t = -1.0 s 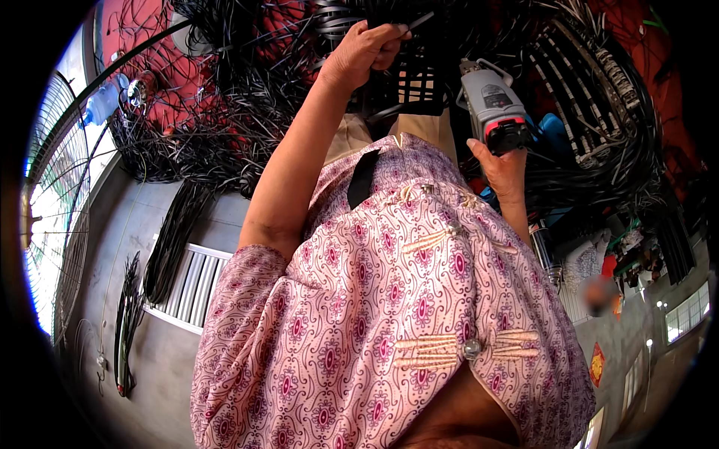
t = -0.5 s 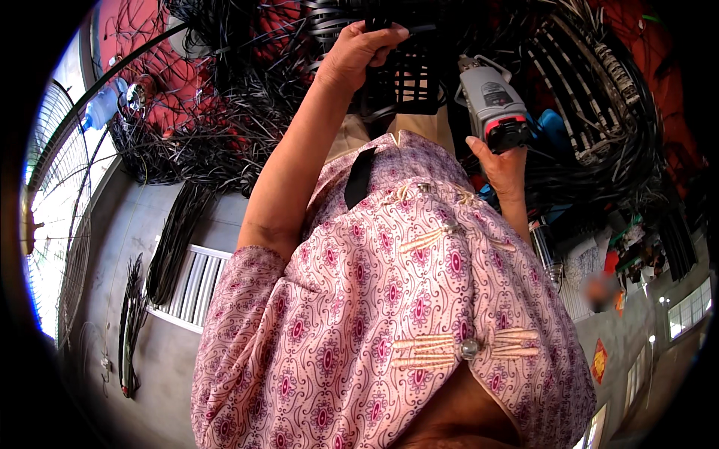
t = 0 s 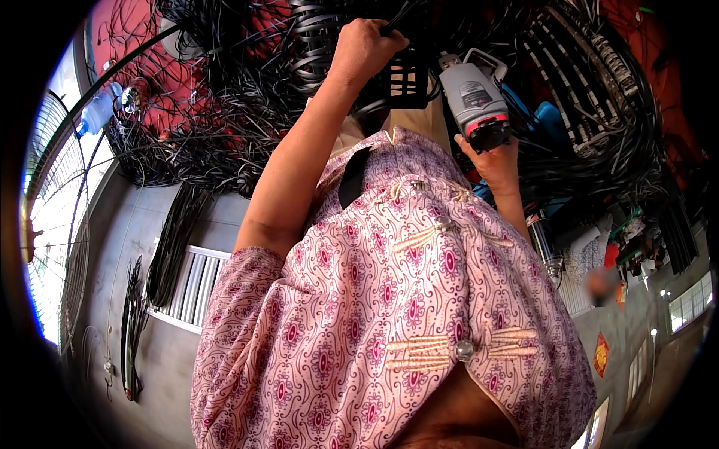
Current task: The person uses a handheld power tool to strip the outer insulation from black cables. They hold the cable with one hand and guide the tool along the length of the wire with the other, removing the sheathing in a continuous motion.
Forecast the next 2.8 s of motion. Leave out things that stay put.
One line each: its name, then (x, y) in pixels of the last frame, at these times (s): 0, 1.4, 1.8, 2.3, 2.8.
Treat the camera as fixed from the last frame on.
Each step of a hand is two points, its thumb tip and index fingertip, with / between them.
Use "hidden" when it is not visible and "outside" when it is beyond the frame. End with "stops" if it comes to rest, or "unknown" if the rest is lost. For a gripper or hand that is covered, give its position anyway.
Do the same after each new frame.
grey and red power tool: (474, 101) (488, 94) (518, 144) (513, 137) (507, 154)
flat black cable strip: (395, 20) (386, 16) (235, 71) outside outside
black woven basket frame: (368, 58) (369, 57) (410, 35) stops
left hand: (402, 41)/(393, 36) (399, 28)/(397, 30) (203, 59)/(220, 59) outside outside
right hand: (460, 140)/(469, 119) (463, 130)/(474, 126) (504, 152)/(505, 158) (500, 146)/(501, 155) (491, 166)/(493, 172)

